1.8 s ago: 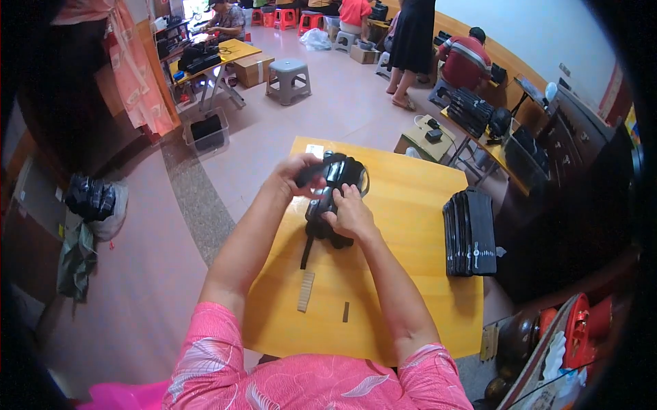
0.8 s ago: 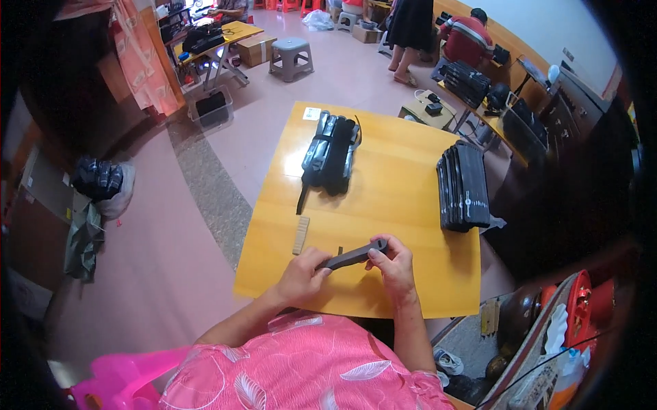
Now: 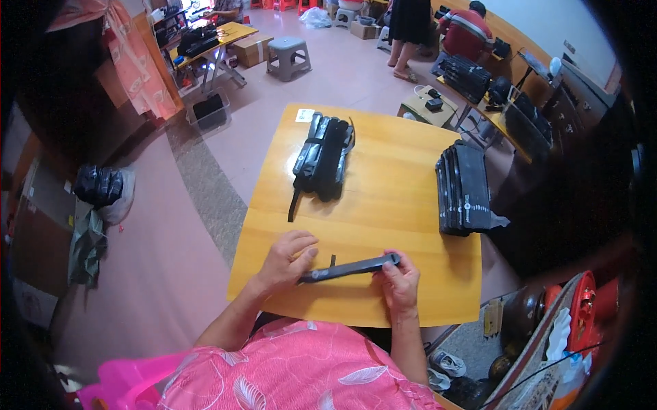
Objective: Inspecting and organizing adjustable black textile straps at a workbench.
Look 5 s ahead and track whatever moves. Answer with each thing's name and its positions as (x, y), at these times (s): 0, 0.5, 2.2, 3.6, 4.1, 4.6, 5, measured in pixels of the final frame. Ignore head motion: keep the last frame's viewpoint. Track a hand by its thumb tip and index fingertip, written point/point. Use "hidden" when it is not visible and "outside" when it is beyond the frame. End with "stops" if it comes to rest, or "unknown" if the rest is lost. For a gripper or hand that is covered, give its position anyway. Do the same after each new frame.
stack of black straps: (349, 269) (336, 256) (277, 282) (349, 281) (346, 276) (311, 282) (301, 285)
black strap with slotted head: hidden hidden hidden hidden hidden (335, 263) (321, 272)
beige ribbed strip: (300, 260) (310, 278) (276, 229) stops
left hand: (311, 252)/(312, 238) (300, 230)/(309, 224) (296, 264)/(302, 255) (349, 287)/(350, 277) (347, 281)/(348, 279) (330, 261)/(331, 262) (306, 242)/(316, 250)
right hand: (384, 266)/(384, 253) (366, 286)/(370, 276) (321, 250)/(317, 235) (354, 282)/(350, 288) (353, 279)/(349, 288) (340, 269)/(333, 283) (342, 275)/(340, 287)

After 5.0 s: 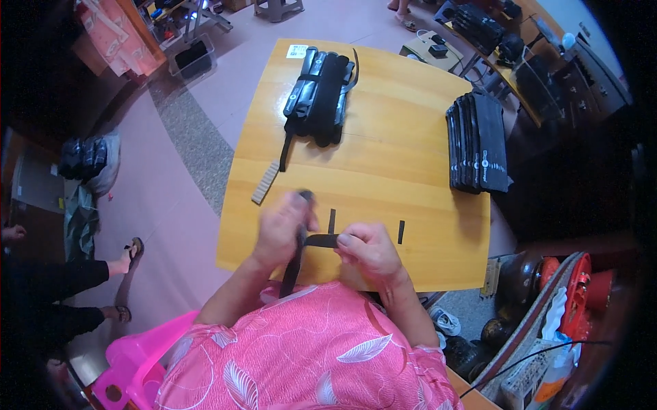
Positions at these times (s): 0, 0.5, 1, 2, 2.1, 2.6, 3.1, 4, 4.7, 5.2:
stack of black straps: (297, 251) (220, 219) (293, 250) (345, 246) (347, 248) (343, 240) (344, 240) (335, 229) (352, 233) (346, 227)
black strap with slotted head: (321, 241) (426, 167) (411, 156) stops
left hand: (301, 199)/(312, 207) (185, 169)/(198, 165) (317, 209)/(325, 207) (346, 256)/(349, 242) (347, 257)/(352, 242) (345, 249)/(349, 246) (343, 244)/(347, 244) (332, 230)/(338, 240) (351, 240)/(348, 236) (346, 235)/(348, 233)
right hand: (344, 237)/(342, 251) (454, 199)/(442, 200) (430, 204)/(443, 195) (356, 247)/(345, 253) (355, 248)/(348, 256) (352, 247)/(345, 251) (351, 244)/(345, 252) (346, 232)/(338, 242) (358, 238)/(352, 245) (353, 238)/(349, 241)

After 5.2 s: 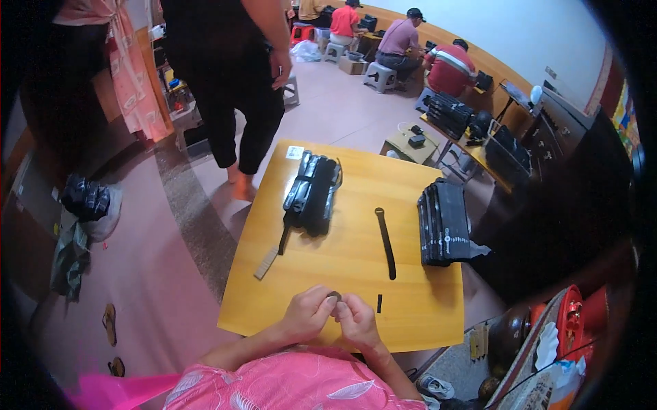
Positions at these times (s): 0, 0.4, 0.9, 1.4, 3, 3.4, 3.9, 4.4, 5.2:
stack of black straps: (334, 296) (337, 304) (337, 313) (339, 310) (297, 318) (194, 258) (256, 293) (282, 296) (325, 298)
black strap with slotted head: hidden hidden hidden hidden (318, 297) (397, 258) (384, 178) (355, 221) (356, 221)
left hand: (334, 302)/(335, 301) (338, 309)/(334, 309) (339, 321)/(338, 314) (337, 319)/(334, 312) (303, 282)/(307, 274) (164, 224)/(167, 220) (242, 252)/(247, 245) (291, 264)/(297, 257) (330, 304)/(331, 293)
right hand: (339, 305)/(336, 308) (340, 308)/(337, 317) (343, 316)/(340, 323) (344, 316)/(343, 322) (324, 301)/(322, 313) (418, 270)/(408, 276) (400, 206)/(387, 210) (375, 252)/(364, 260) (336, 300)/(333, 309)

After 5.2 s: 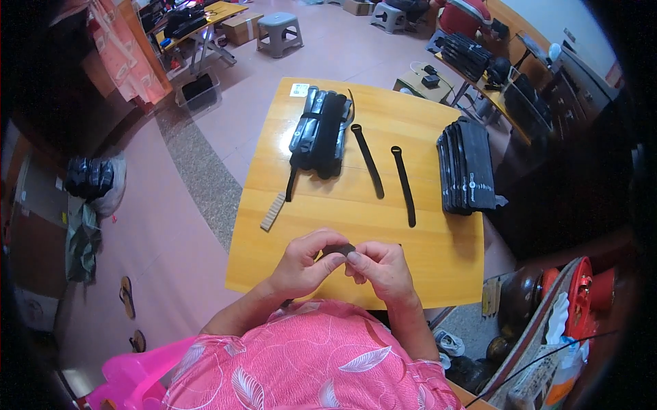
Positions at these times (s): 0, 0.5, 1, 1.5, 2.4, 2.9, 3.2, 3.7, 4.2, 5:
stack of black straps: (338, 251) (346, 257) (350, 256) (348, 252) (228, 191) (211, 206) (223, 228) (312, 269) (339, 260) (347, 263)
black strap with slotted head: hidden hidden hidden hidden (348, 248) (446, 154) (424, 178) stops
left hand: (343, 259)/(345, 246) (351, 264)/(355, 251) (350, 263)/(354, 258) (346, 257)/(352, 250) (191, 159)/(202, 159) (179, 174)/(189, 170) (197, 184)/(207, 179) (331, 243)/(338, 239) (351, 267)/(358, 259) (361, 272)/(363, 262)
right hand: (351, 254)/(347, 263) (357, 257)/(351, 266) (361, 268)/(353, 273) (356, 256)/(348, 264) (399, 282)/(403, 288) (461, 200)/(451, 201) (439, 209)/(432, 211) (441, 223)/(434, 237) (359, 263)/(356, 269) (368, 260)/(362, 269)

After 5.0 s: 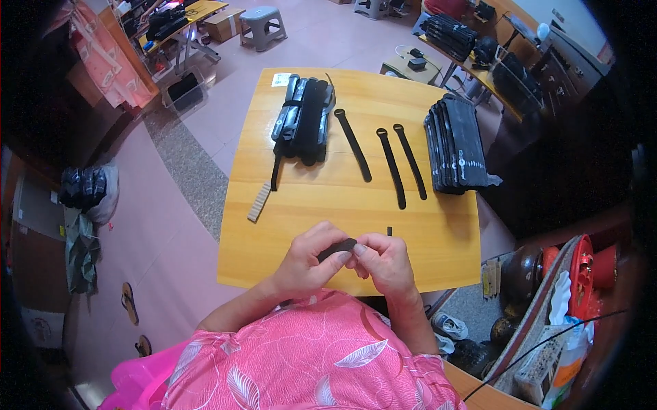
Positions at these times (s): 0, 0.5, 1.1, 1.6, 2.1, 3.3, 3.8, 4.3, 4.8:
stack of black straps: (335, 249) (339, 250) (342, 252) (342, 252) (334, 237) hidden (264, 226) stops
black strap with slotted head: hidden hidden hidden hidden hidden (399, 248) (376, 244) (359, 231) (356, 226)
right hand: (356, 246)/(350, 255) (358, 246)/(353, 254) (356, 250)/(351, 259) (354, 250)/(351, 259) (350, 236)/(343, 246) (422, 274)/(416, 269) (431, 250)/(425, 246) (405, 239)/(404, 229) (403, 233)/(403, 222)

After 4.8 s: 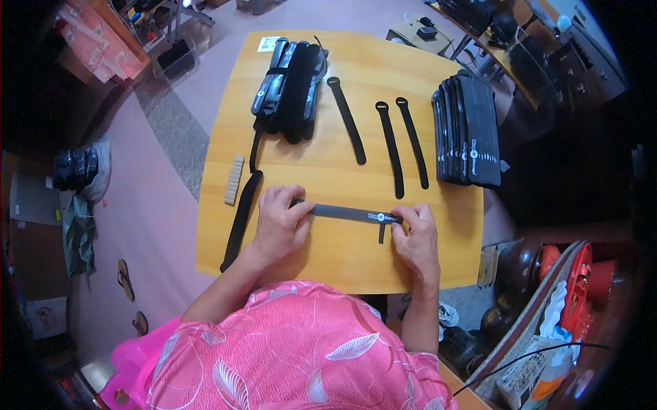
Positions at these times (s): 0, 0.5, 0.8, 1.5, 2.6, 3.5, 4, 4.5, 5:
black strap with slotted head: (348, 120) (346, 114) (352, 116) (335, 102) (332, 227) (343, 232) (347, 217) stops
left hand: (307, 217)/(311, 208) (301, 227)/(301, 204) (299, 229)/(299, 207) (321, 140)/(330, 114) (315, 217)/(320, 215) (286, 226)/(288, 225) (289, 215)/(291, 212) stops
right hand: (399, 226)/(400, 214) (355, 155)/(365, 147) (386, 150)/(388, 157) (343, 121)/(350, 115) (364, 239)/(362, 234) (405, 240)/(401, 241) (402, 226)/(399, 222) stops

